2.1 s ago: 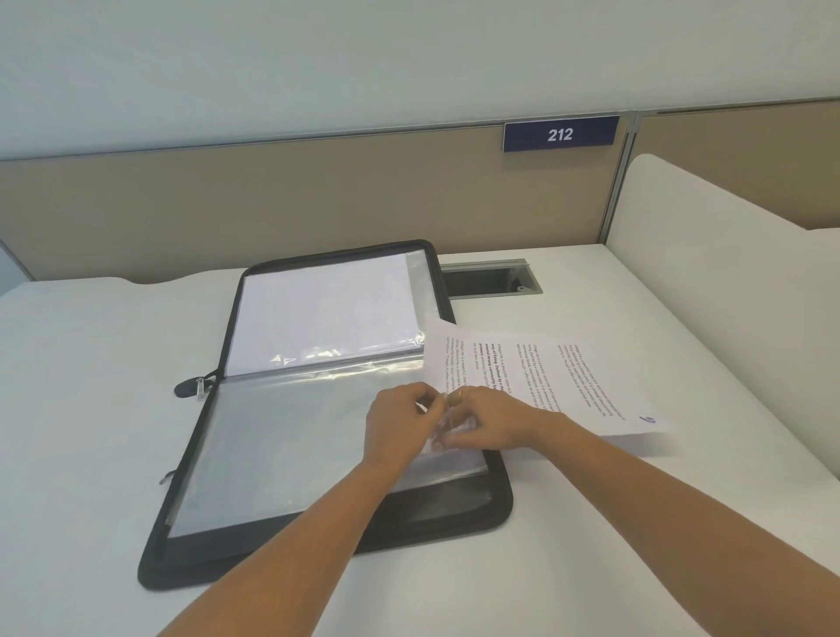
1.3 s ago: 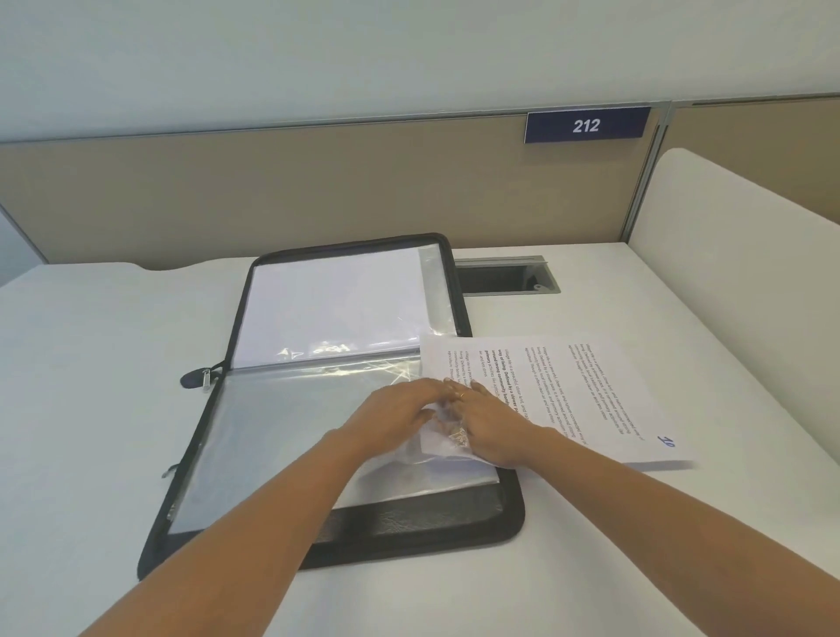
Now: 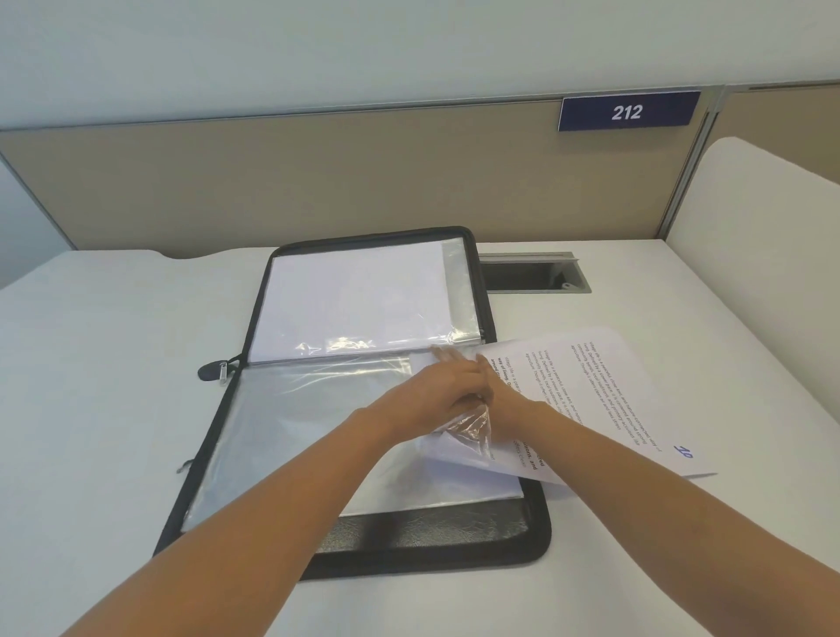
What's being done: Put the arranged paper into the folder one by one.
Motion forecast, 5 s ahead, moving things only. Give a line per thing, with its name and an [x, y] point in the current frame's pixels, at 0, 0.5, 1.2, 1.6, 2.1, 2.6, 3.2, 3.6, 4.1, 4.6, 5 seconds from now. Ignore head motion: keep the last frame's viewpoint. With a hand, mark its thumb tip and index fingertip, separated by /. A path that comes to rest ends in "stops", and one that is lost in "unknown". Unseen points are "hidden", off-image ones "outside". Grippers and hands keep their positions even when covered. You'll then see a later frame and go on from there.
printed paper sheet numbered 10: [557, 404] [553, 403] [537, 410] [539, 410] [529, 415] [512, 418] [486, 418] [486, 417] [399, 426] [336, 435] [336, 434]
left hand: [482, 394]/[488, 393] [450, 378]/[466, 369] [448, 486]/[454, 413] [429, 433]/[440, 397] [454, 485]/[448, 407] [468, 486]/[453, 403] [473, 491]/[456, 407] [472, 495]/[457, 408] [479, 493]/[456, 409] [470, 486]/[455, 409] [472, 473]/[452, 405]

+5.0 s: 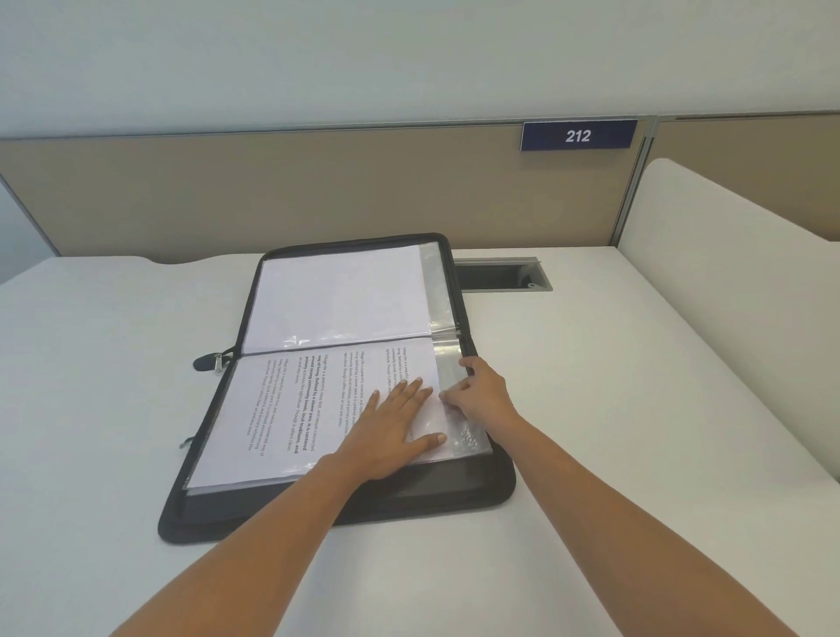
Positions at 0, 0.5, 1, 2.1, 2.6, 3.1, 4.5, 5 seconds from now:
black zippered portfolio folder: [345, 366] [345, 361] [344, 362] [300, 391] [298, 393] [285, 419] [303, 415] [300, 415]
printed paper sheet numbered 10: [327, 411] [336, 407] [338, 418] [332, 453] [331, 454] [365, 437] [386, 404] [369, 405]
left hand: [448, 436]/[430, 383] [355, 391]/[343, 356] [304, 362]/[301, 335] [242, 393]/[215, 413] [243, 386]/[253, 354] [228, 421]/[216, 420] [182, 411]/[177, 389] [116, 445]/[121, 418]
right hand: [443, 396]/[461, 362] [459, 375]/[459, 354] [417, 394]/[453, 372] [396, 374]/[410, 345] [380, 391]/[409, 365] [376, 372]/[389, 341] [328, 381]/[347, 352] [122, 492]/[191, 421]

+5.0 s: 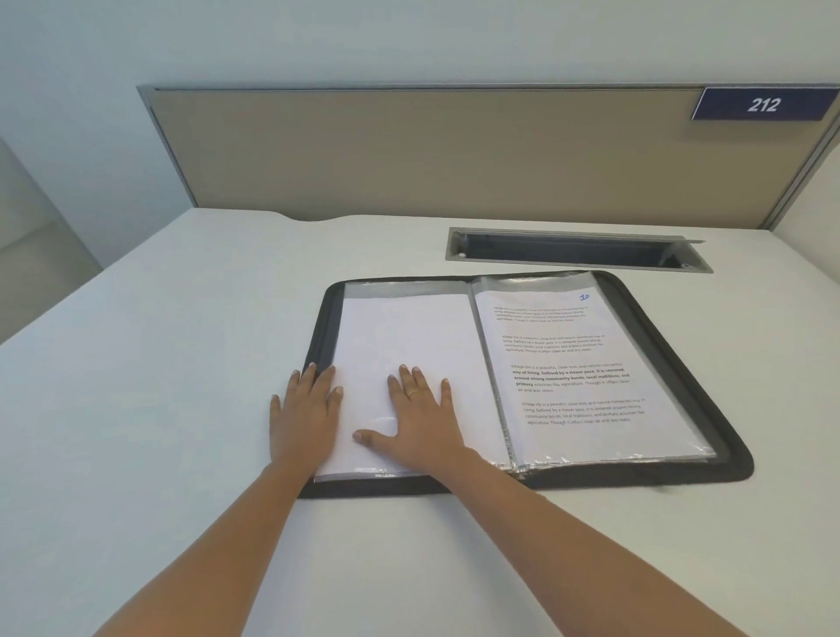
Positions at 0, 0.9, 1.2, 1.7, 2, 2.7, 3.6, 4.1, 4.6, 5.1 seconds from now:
black zippered portfolio folder: [499, 376] [499, 384] [497, 384] [496, 385] [495, 379] [511, 384] [500, 380] [510, 381] [518, 384] [499, 381]
printed paper sheet numbered 10: [581, 372] [613, 439] hidden hidden hidden hidden hidden hidden hidden hidden
left hand: [333, 386]/[326, 363] [331, 389]/[327, 366] [331, 390]/[326, 367] [398, 397]/[341, 377] [422, 409]/[358, 388] [633, 340]/[604, 271] [430, 405]/[347, 405] [431, 392]/[399, 349] [562, 363]/[587, 346] [423, 405]/[354, 399]
right hand: [357, 429]/[393, 371] [633, 368]/[622, 365] [635, 333]/[617, 324] [581, 394]/[585, 375] [626, 402]/[640, 382] [700, 379]/[690, 376] [649, 399]/[661, 364] [650, 401]/[659, 367] [685, 384]/[669, 369] [657, 405]/[670, 362]

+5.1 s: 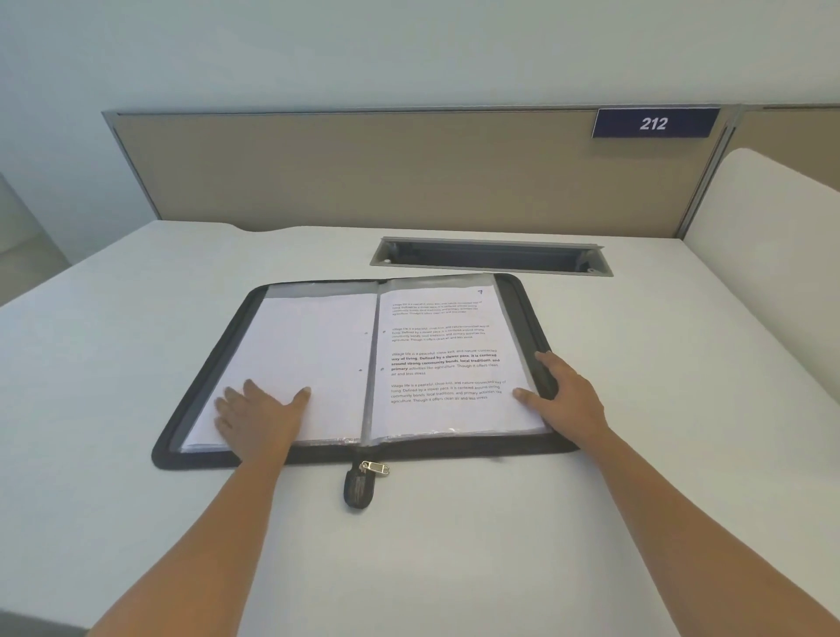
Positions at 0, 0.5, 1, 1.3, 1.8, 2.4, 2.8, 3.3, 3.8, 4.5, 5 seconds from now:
left hand: [301, 388]/[240, 381] [300, 384]/[283, 357] [385, 345]/[391, 342] [326, 392]/[283, 376] [303, 393]/[236, 390] [402, 337]/[401, 325] [331, 385]/[292, 369] [309, 392]/[241, 390] [297, 372]/[286, 327] [314, 368]/[316, 360] [296, 394]/[224, 391]
right hand: [513, 389]/[536, 351] [515, 389]/[536, 352] [543, 365]/[536, 354] [512, 382]/[536, 353] [512, 389]/[536, 351] [522, 375]/[537, 352] [517, 376]/[539, 350] [517, 388]/[540, 350] [517, 387]/[539, 350] [527, 378]/[524, 363] [514, 387]/[530, 359]

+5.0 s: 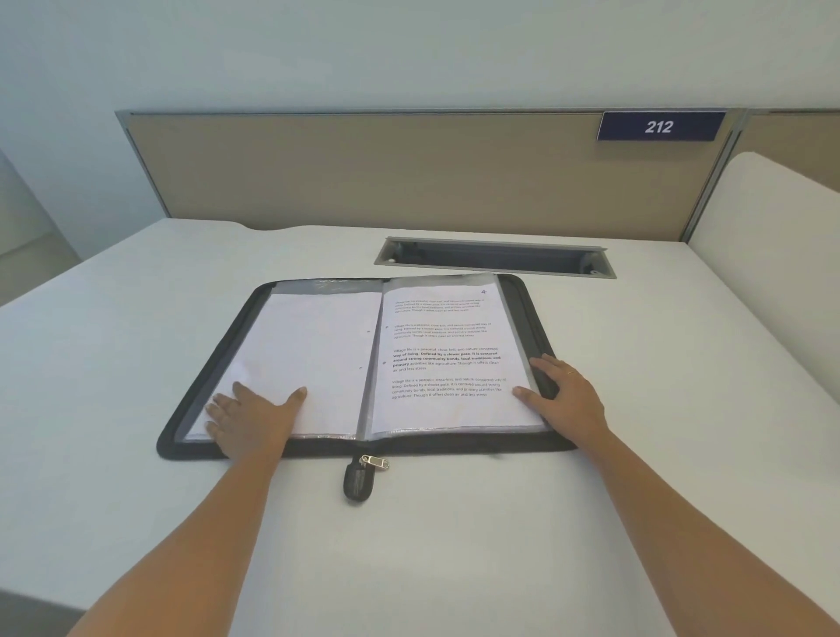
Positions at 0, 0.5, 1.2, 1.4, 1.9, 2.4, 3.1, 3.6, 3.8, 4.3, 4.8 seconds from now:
left hand: [299, 388]/[228, 385] [366, 328]/[356, 309] [312, 388]/[243, 381] [311, 389]/[250, 378] [380, 330]/[395, 330] [309, 390]/[233, 377] [296, 374]/[293, 347] [368, 331]/[371, 332] [317, 378]/[300, 369] [245, 403]/[187, 409] [190, 401]/[152, 418]
right hand: [514, 386]/[531, 358] [517, 382]/[532, 359] [515, 386]/[537, 353] [515, 387]/[537, 353] [519, 381]/[537, 355] [515, 386]/[539, 352] [516, 387]/[538, 354] [543, 359]/[540, 354] [517, 370]/[540, 351] [510, 391]/[537, 347] [500, 393]/[530, 348]

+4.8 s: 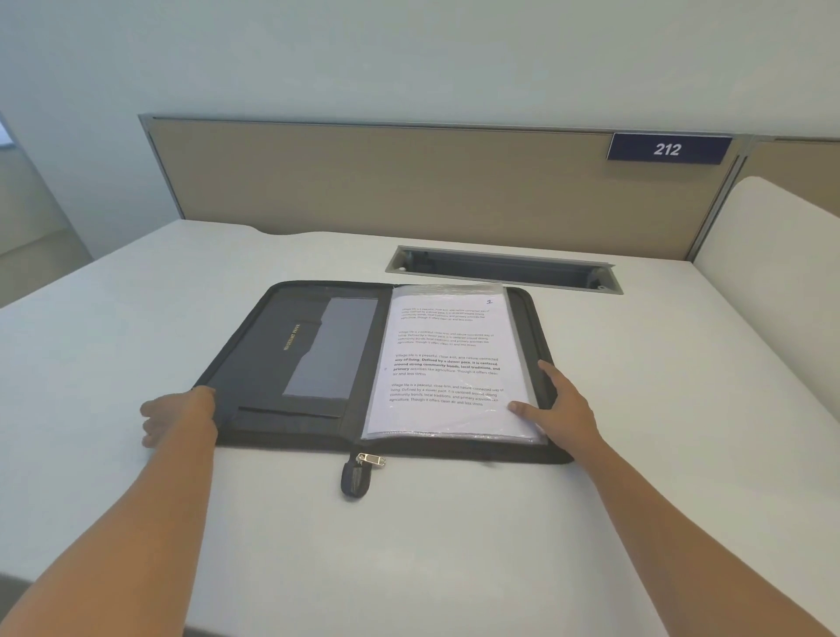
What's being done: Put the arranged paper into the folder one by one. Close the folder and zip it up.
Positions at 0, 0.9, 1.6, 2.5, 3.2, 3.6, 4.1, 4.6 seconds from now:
black zippered portfolio folder: [377, 365] [390, 337] [459, 346] [455, 359] [450, 359] [449, 359] [449, 362] [456, 361]
left hand: [205, 398]/[167, 414] [287, 225]/[292, 230] [382, 438]/[369, 392] [347, 437]/[344, 438] [336, 435]/[332, 439] [329, 436]/[322, 437] [329, 434]/[323, 431] [331, 436]/[323, 419]
right hand: [510, 402]/[540, 358] [467, 348]/[479, 335] [539, 341]/[546, 338] [421, 396]/[424, 401] [336, 442]/[343, 449] [368, 434]/[378, 446] [461, 445]/[473, 464] [558, 448]/[571, 462]

